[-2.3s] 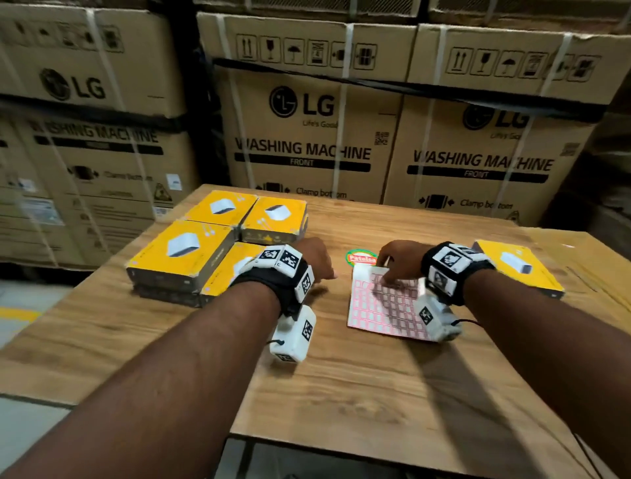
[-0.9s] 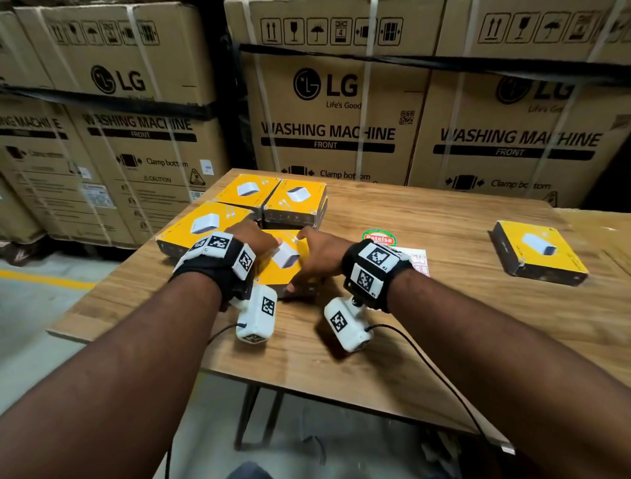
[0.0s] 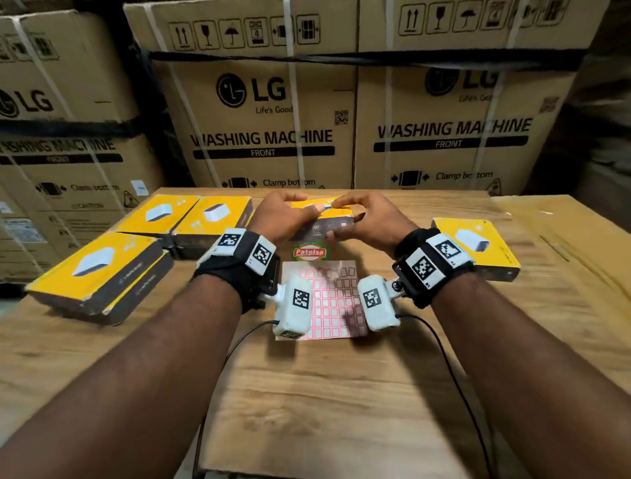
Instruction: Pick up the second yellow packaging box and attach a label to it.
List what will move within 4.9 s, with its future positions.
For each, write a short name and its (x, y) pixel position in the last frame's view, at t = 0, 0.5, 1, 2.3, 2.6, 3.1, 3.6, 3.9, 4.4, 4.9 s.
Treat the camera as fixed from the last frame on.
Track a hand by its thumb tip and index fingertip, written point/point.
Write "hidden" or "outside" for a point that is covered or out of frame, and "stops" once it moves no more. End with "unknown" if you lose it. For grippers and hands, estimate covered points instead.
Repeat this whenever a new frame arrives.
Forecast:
yellow packaging box: (323, 215) (318, 201) (316, 206) (289, 221) stops
sheet of red-bordered labels: (327, 300) (327, 300) (327, 300) (301, 312) (304, 303) (310, 289) (314, 294) (312, 291) (309, 289) (305, 285)
left hand: (332, 207)/(310, 201) (310, 216)/(307, 186) (304, 208)/(300, 183) (291, 281)/(279, 279) (301, 263)/(298, 271) (303, 249)/(303, 258) (307, 254)/(310, 262) (307, 246)/(312, 256) (307, 253)/(315, 255) (309, 243)/(313, 253)
right hand: (324, 238)/(332, 208) (329, 208)/(336, 192) (342, 212)/(347, 192) (317, 257)/(319, 243) (315, 261)/(313, 248) (306, 253)/(307, 241) (311, 263)/(314, 250) (312, 255)/(312, 244) (313, 255)/(315, 246) (310, 258)/(321, 249)

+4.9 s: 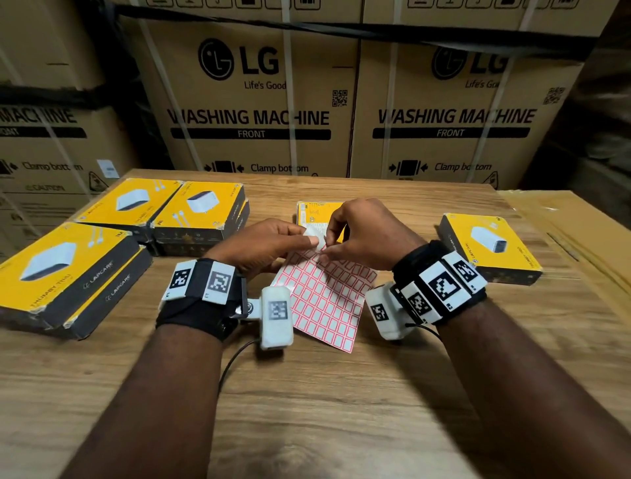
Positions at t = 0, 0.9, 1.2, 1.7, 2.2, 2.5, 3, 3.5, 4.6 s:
yellow packaging box: (315, 214) (315, 214) (315, 214) (315, 214) (315, 214) (315, 214) (315, 214) (315, 214) (323, 243)
sheet of red-bordered labels: (323, 296) (319, 295) (321, 298) (335, 295) (335, 294) (336, 296) (335, 299) (340, 313) (340, 316)
left hand: (318, 241)/(319, 251) (322, 249)/(307, 225) (330, 234)/(322, 228) (316, 247)/(319, 233) (317, 245)/(311, 232) (319, 247)/(310, 235) (320, 246)/(316, 236) (326, 274)/(321, 251) (309, 235)/(319, 218)
right hand: (318, 257)/(332, 248) (323, 249)/(328, 246) (324, 251)/(332, 252) (324, 249)/(327, 243) (320, 253)/(321, 244) (321, 256)/(324, 251) (322, 255)/(326, 251) (325, 258)/(326, 258) (338, 238)/(333, 241)

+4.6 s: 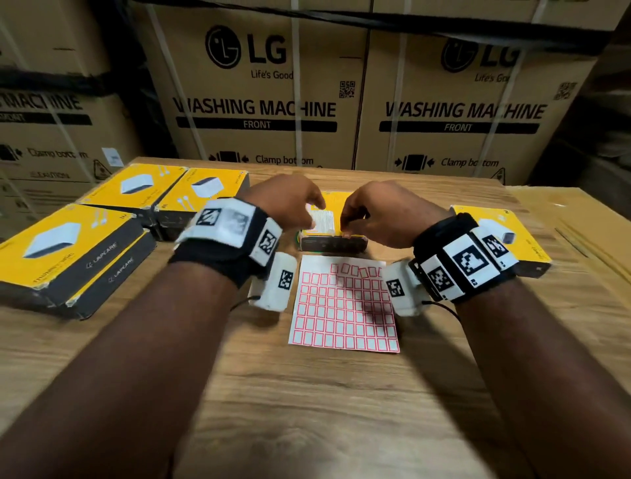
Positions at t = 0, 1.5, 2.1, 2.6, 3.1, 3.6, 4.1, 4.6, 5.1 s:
left hand: (315, 221)/(325, 205) (318, 231)/(328, 218) stops
right hand: (344, 225)/(339, 228) (347, 223)/(340, 227) (340, 226)/(332, 225) (343, 230)/(336, 228) (341, 237)/(337, 234) (337, 238)/(341, 233) (336, 234)/(342, 229) stops

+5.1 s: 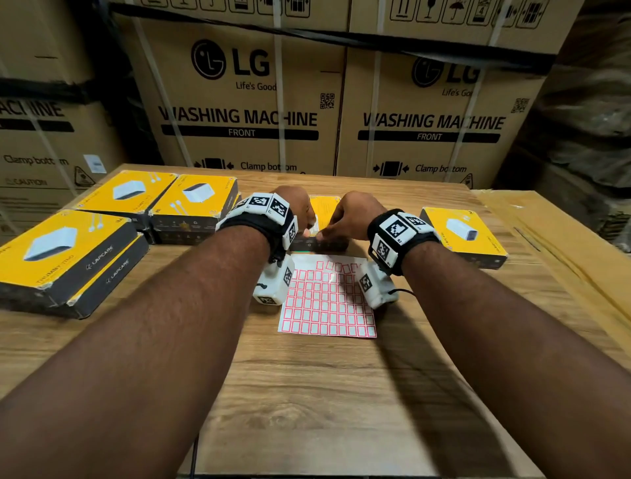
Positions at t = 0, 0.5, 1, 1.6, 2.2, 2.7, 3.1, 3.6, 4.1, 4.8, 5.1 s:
left hand: (304, 229)/(313, 219) (304, 225)/(313, 220) (319, 225)/(307, 221) (310, 223)/(308, 222) (314, 240)/(310, 229) (297, 243)/(297, 234) (314, 215)/(297, 223) (325, 187)/(315, 207) (294, 209)/(290, 218) (321, 196)/(318, 215) (312, 208)/(313, 223)
right hand: (318, 234)/(332, 233) (318, 231)/(334, 229) (328, 237)/(340, 226) (314, 243)/(335, 225) (323, 246)/(338, 231) (334, 250)/(340, 230) (325, 235)/(342, 212) (319, 229)/(340, 202) (337, 231)/(342, 202) (311, 240)/(321, 201) (344, 233)/(336, 208)

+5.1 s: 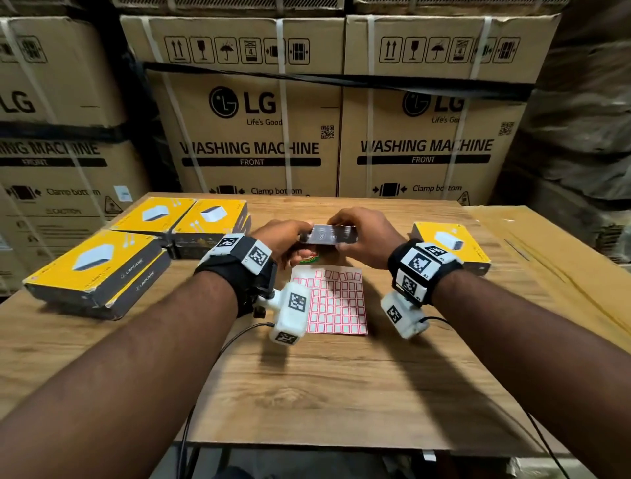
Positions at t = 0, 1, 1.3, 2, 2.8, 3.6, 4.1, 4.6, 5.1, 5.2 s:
sheet of red-bordered labels: (331, 300) (332, 304) (327, 300) (328, 307) (326, 315) stops
left hand: (311, 223)/(312, 236) (321, 269)/(318, 258) (306, 264)/(312, 257) (310, 262)/(309, 252) (315, 290)/(309, 269) (306, 259)/(317, 251) (304, 253)/(312, 252) (306, 250)/(315, 247) (306, 254)/(320, 244) (306, 254)/(319, 242)
right hand: (339, 244)/(331, 222) (327, 269)/(325, 258) (319, 271)/(318, 255) (321, 274)/(319, 265) (325, 261)/(327, 261) (335, 241)/(331, 243) (337, 240)/(331, 244) (332, 251)/(328, 248) (330, 257)/(327, 246) (330, 258)/(327, 243)

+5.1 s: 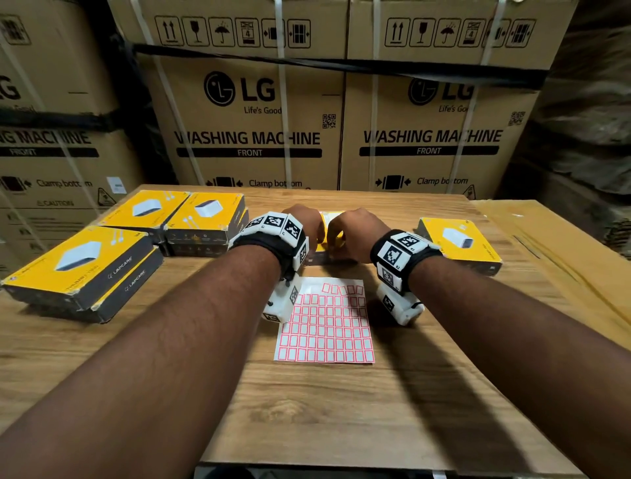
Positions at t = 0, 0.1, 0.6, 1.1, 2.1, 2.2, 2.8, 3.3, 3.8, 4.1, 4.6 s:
left hand: (307, 252)/(321, 241) (306, 252)/(320, 239) (326, 255)/(318, 241) (330, 251)/(320, 237) (315, 259)/(320, 242) (317, 261)/(321, 243) (331, 247)/(318, 239) (333, 244)/(315, 237) (338, 244)/(316, 240) (334, 257)/(318, 241) (308, 257)/(321, 242)
right hand: (332, 255)/(329, 244) (332, 256)/(329, 240) (346, 252)/(337, 244) (339, 255)/(341, 245) (335, 248)/(339, 242) (335, 252)/(340, 246) (333, 244)/(340, 240) (334, 257)/(341, 241) (342, 261)/(340, 237) (334, 260)/(340, 239) (344, 261)/(341, 240)

